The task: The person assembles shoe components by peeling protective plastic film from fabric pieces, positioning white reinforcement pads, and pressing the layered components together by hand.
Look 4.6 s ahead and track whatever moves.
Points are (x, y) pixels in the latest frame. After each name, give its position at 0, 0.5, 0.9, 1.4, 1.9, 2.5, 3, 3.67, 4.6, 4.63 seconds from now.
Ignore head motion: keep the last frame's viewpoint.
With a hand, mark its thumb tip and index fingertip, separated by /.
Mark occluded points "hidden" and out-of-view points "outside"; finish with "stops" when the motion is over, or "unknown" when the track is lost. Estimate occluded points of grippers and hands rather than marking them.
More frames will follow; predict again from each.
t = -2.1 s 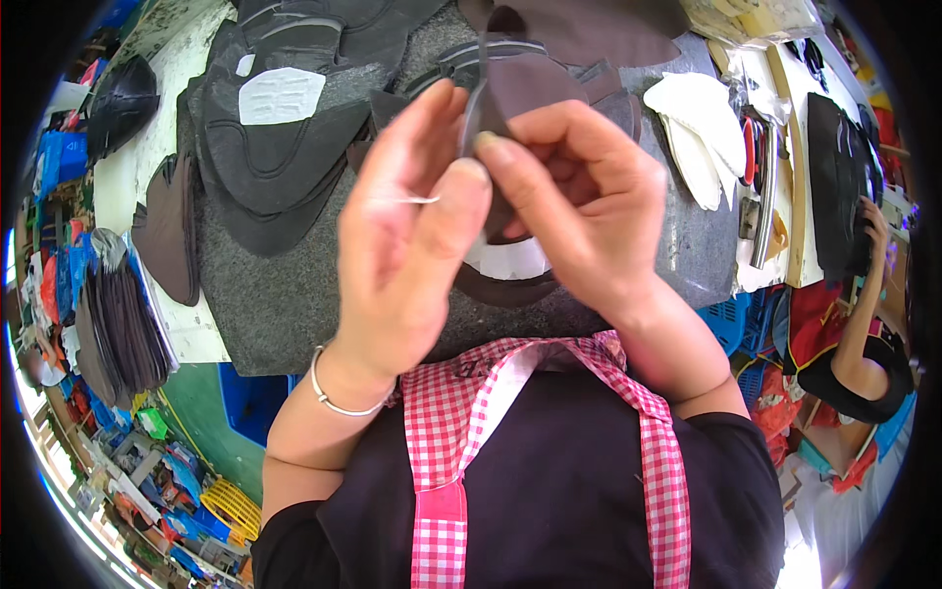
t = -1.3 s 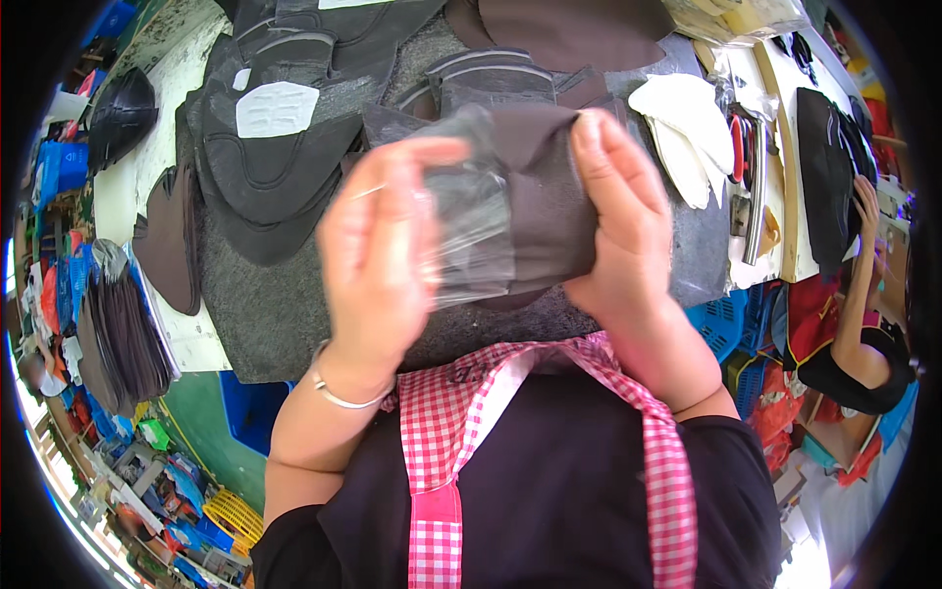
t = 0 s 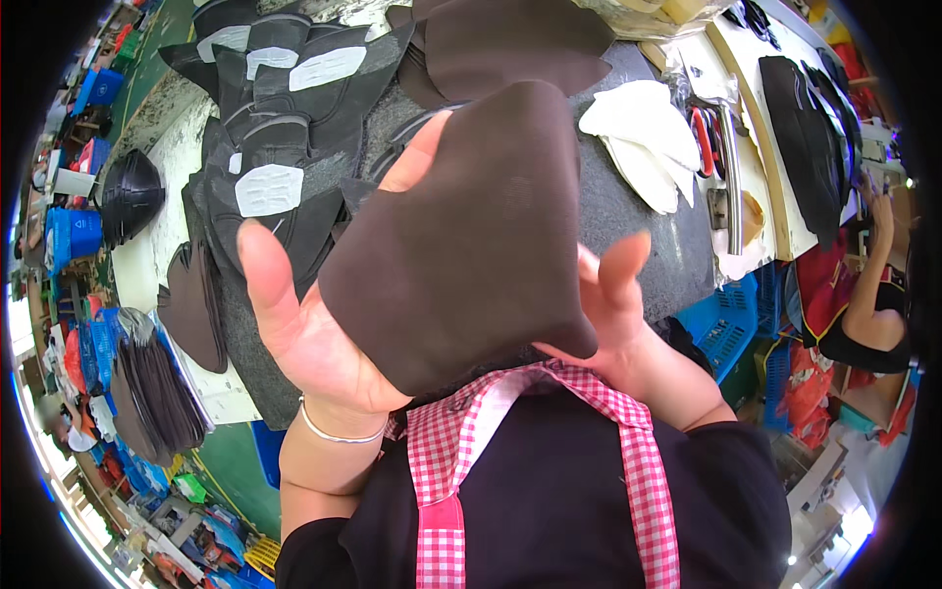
brown fabric lining piece: (464, 243) (457, 272) (468, 300) (470, 247) (470, 235) (492, 225) (459, 207) (464, 216) stops
stack of layered shoe uppers: (386, 162) (386, 162) (386, 162) (386, 162) (386, 162) (476, 223) (460, 222) (462, 221) (491, 230) (473, 236)
left hand: (237, 200)/(456, 122) (338, 258)/(321, 216) (362, 291)/(341, 278) (371, 218)/(373, 215) (374, 211)/(355, 223) (522, 306)/(533, 215) (559, 327)/(540, 191) (550, 347)/(581, 242) (410, 290)/(354, 247) (414, 282)/(363, 236)
right hand: (632, 225)/(486, 227) (604, 247)/(617, 246) (580, 233)/(583, 225) (557, 171)/(563, 172) (551, 168)/(560, 169) (547, 219)/(522, 165) (598, 248)/(583, 222) (598, 224)/(560, 183) (562, 182)/(605, 127) (560, 187)/(602, 128)

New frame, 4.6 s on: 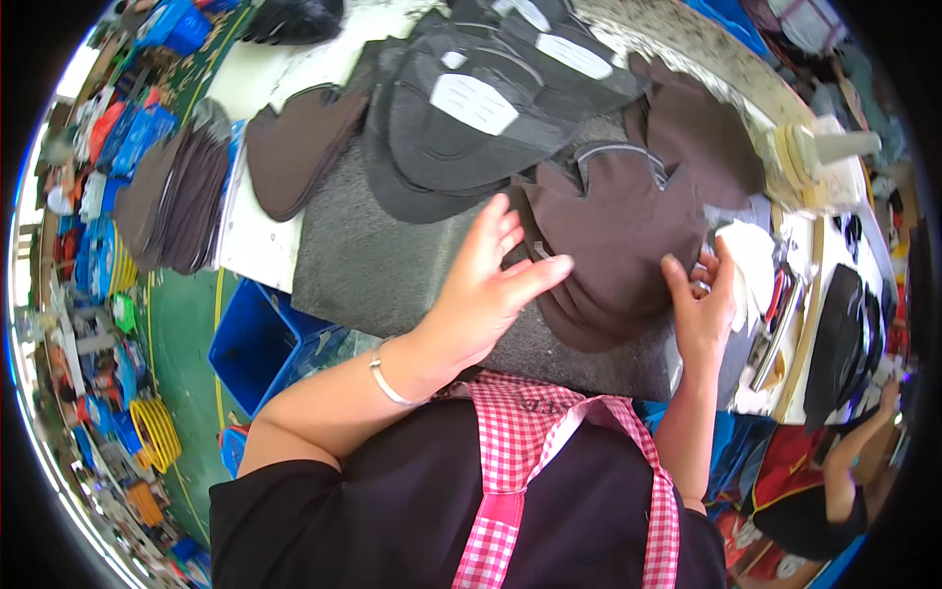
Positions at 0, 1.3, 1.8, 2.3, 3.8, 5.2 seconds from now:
brown fabric lining piece: (615, 239) (277, 134) (295, 126) stops
stack of layered shoe uppers: (603, 258) (283, 144) (301, 137) stops
black shoe upper with white patch: (465, 124) (465, 124) (463, 110) (598, 230) stops
white reinforcement pad: hidden (738, 240) (744, 230) (745, 244) (652, 211) (589, 278)
left hand: (556, 261)/(514, 199) (263, 146)/(220, 107) (421, 181)/(451, 146) (559, 309)/(589, 281) (588, 254)/(595, 242) (541, 270)/(524, 272)
right hand: (673, 263)/(718, 241) (313, 149)/(323, 133) (716, 262)/(729, 245) (756, 284)/(768, 275) (681, 312)/(703, 268) (612, 281)/(637, 258)

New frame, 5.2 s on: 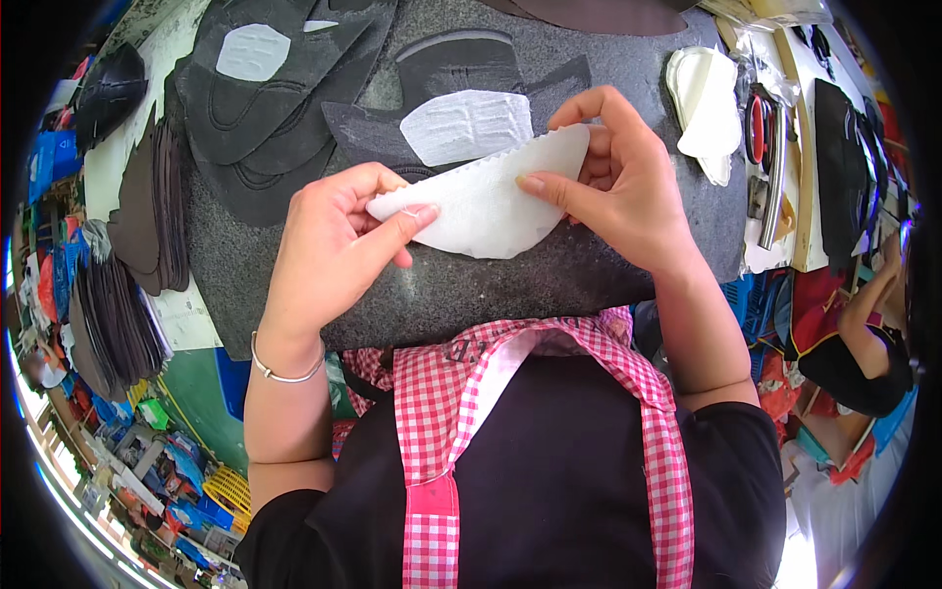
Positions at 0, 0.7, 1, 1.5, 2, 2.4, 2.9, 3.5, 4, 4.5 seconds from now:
white reinforcement pad: (483, 199) (508, 202) (486, 227) stops
brown fabric lining piece: (603, 15) outside outside (482, 68) (487, 79) (444, 78) (466, 84) (455, 97) (435, 87) (397, 73)
left hand: (429, 207)/(418, 213) (445, 224)/(501, 208) (463, 168)/(478, 140) (457, 164)/(473, 173) (442, 184)/(440, 193) (433, 166)/(444, 172) (423, 216)/(432, 198) (428, 193)/(442, 204) (417, 207)/(420, 208) (377, 152)/(406, 110)
right hand: (531, 180)/(555, 138) (555, 10)/outside (558, 50)/(526, 20) (512, 178)/(483, 147) (502, 154)/(505, 144) (459, 190)/(470, 125) (492, 190)/(447, 153) (473, 203)/(459, 180) (432, 178)/(432, 156) (414, 155)/(431, 145)

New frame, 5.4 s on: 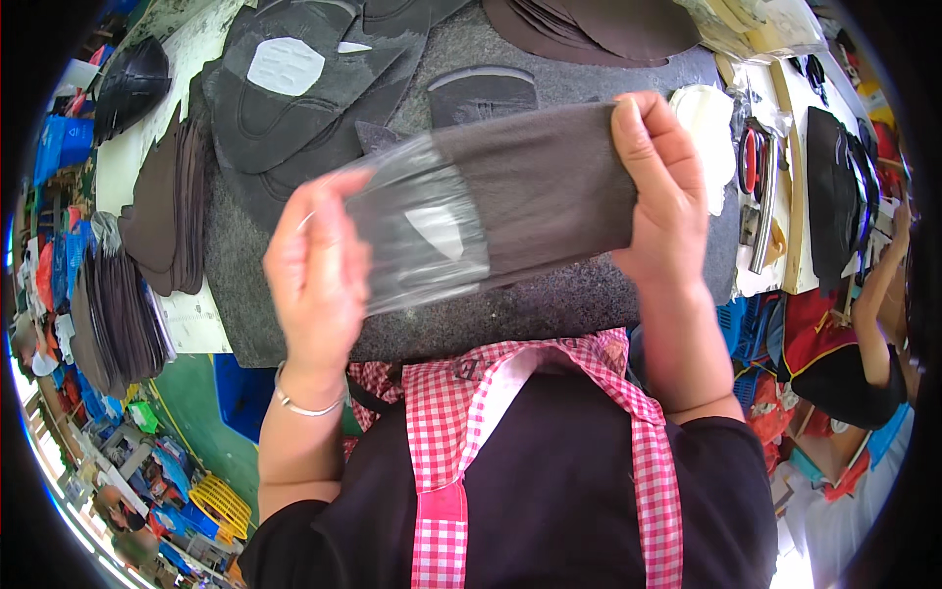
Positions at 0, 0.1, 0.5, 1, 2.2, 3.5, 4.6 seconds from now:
brown fabric lining piece: (542, 188) (539, 195) (667, 108) (460, 169) (494, 205) (493, 177) (594, 121)
clear plastic film: (415, 228) (374, 258) (337, 400) hidden hidden hidden hidden
black shoe upper with white patch: (283, 88) (283, 88) (283, 88) (283, 88) (283, 88) (282, 76) (494, 163)
white reinforcement pad: hidden hidden hidden (703, 140) (703, 140) (703, 140) (549, 207)
left hand: (323, 191)/(369, 180) (266, 253)/(300, 247) (301, 425)/(277, 363) (229, 118)/(464, 70) (380, 182)/(361, 201) (395, 155)/(405, 45) (504, 270)/(489, 201)
right hand: (622, 102)/(601, 117) (638, 96)/(627, 107) (680, 48)/(688, 50) (593, 271)/(585, 242) (584, 151)/(589, 159) (557, 199)/(542, 162) (675, 192)/(668, 154)

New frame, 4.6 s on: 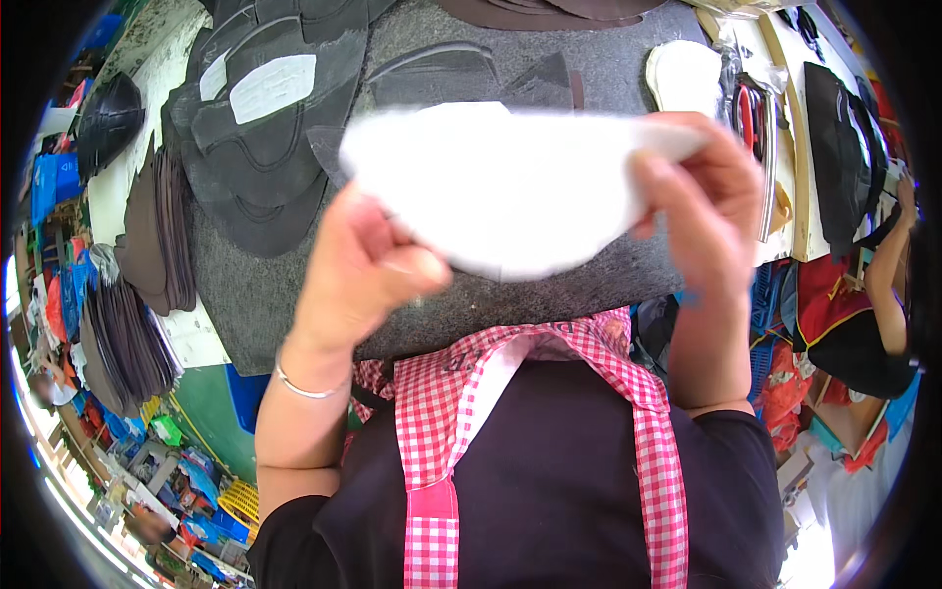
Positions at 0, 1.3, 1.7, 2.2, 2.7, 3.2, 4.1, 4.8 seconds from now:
white reinforcement pad: (508, 188) (466, 221) (473, 220) stops
brown fabric lining piece: outside outside outside outside (487, 9) (441, 84) (433, 108) (380, 155)
clear plastic film: hidden hidden hidden hidden hidden hidden (438, 185) (352, 175)
left hand: (468, 261)/(452, 188) (422, 221)/(400, 226) (398, 210)/(414, 178) (432, 215)/(472, 178) (475, 165)/(480, 144) (445, 172)/(454, 176) (405, 203)/(408, 201) (303, 136)/(361, 125)
right hand: (656, 158)/(645, 116) (535, 204)/(539, 147) (546, 168)/(560, 129) (575, 3)/outside (535, 84)/(526, 63) (492, 168)/(478, 152) (456, 154)/(460, 153) (428, 184)/(444, 185)

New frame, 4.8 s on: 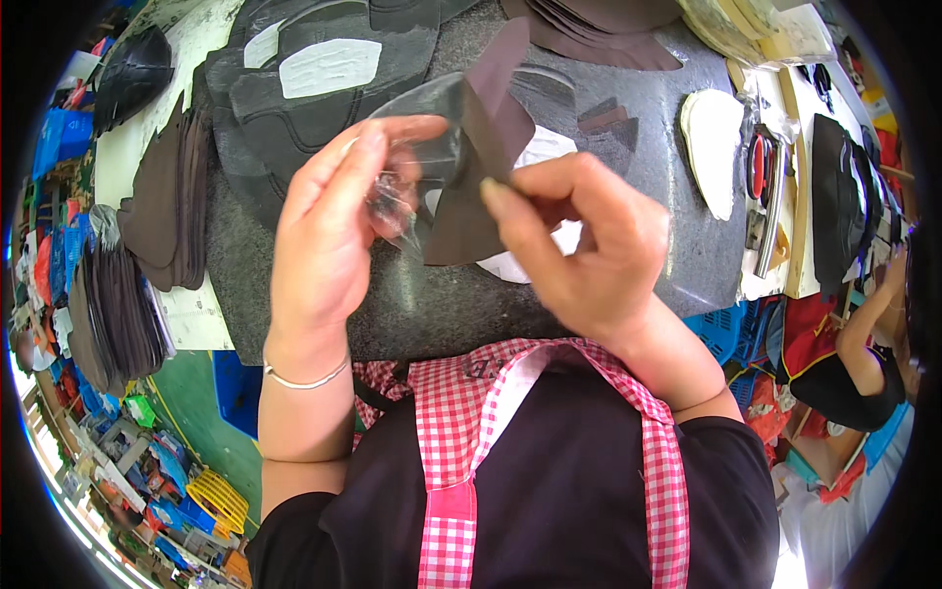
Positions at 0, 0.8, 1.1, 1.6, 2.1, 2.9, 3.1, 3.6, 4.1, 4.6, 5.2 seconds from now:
brown fabric lining piece: (483, 155) (720, 106) (704, 95) (692, 120) (617, 143) (565, 160) (554, 170) (546, 203) (529, 192) (617, 174) (483, 169)
clear plastic film: (409, 169) (305, 332) (306, 335) (308, 341) hidden hidden hidden hidden hidden hidden hidden
left hand: (367, 121)/(423, 121) (295, 383)/(253, 320) (453, 425)/(475, 332) (413, 396)/(424, 379) (482, 244)/(455, 202) (468, 199)/(449, 164) (490, 225)/(481, 214) (380, 188)/(380, 180) (391, 126)/(396, 126) (386, 141)/(401, 128) (357, 95)/(446, 80)
right hand: (493, 191)/(512, 194) (720, 52)/(724, 67) outside outside/(660, 23) outside/(602, 27) (576, 157)/(537, 135) (547, 179)/(533, 133) (606, 190)/(609, 157) (552, 256)/(584, 203) (637, 112)/(620, 128) (618, 309)/(609, 204)

